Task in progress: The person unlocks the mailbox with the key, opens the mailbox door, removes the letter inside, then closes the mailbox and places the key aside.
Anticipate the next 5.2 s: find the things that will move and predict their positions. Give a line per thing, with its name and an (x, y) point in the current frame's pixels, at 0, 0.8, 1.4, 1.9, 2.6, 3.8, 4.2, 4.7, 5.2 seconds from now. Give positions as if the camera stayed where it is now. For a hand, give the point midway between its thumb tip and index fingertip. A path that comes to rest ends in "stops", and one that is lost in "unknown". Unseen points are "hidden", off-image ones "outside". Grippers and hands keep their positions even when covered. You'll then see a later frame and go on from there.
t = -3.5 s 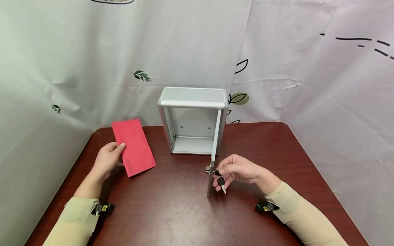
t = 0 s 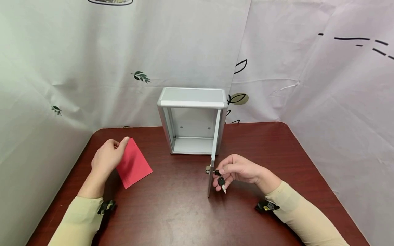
silver mailbox door with red characters: (214, 150) (214, 151) (214, 151) (214, 151) (214, 151) (209, 147) (207, 146) (203, 144) (200, 140)
bunch of black-headed keys: (220, 180) (220, 179) (220, 179) (221, 179) (221, 179) (208, 176) (201, 172) (195, 169) (190, 164)
left hand: (117, 143) (136, 130) (155, 125) (161, 124) (162, 126) (165, 126) stops

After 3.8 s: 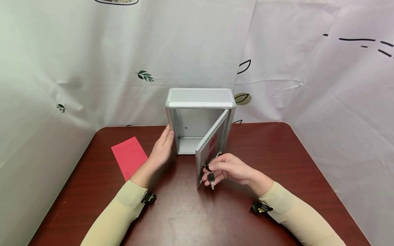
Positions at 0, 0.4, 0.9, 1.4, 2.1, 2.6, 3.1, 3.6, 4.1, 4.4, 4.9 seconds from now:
silver mailbox door with red characters: (212, 147) (210, 145) (206, 143) (204, 140) (201, 136) (202, 133) stops
bunch of black-headed keys: (211, 175) (204, 172) (198, 168) (193, 163) (187, 154) (186, 149) stops
right hand: (204, 174) (198, 171) (192, 166) (186, 160) (180, 151) (180, 145) (179, 144) stops

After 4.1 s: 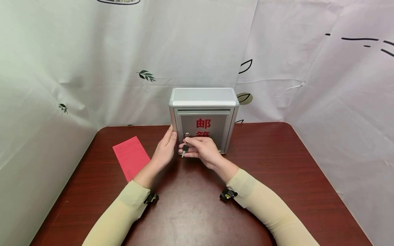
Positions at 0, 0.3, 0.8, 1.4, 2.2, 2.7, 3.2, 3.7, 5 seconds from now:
bunch of black-headed keys: (185, 146) (186, 146) (187, 146) (188, 142) (188, 141) (188, 141) (188, 141) (189, 143) (194, 156)
right hand: (180, 142) (180, 142) (179, 141) (181, 142) (183, 141) (183, 141) (184, 141) (184, 144) (187, 157)

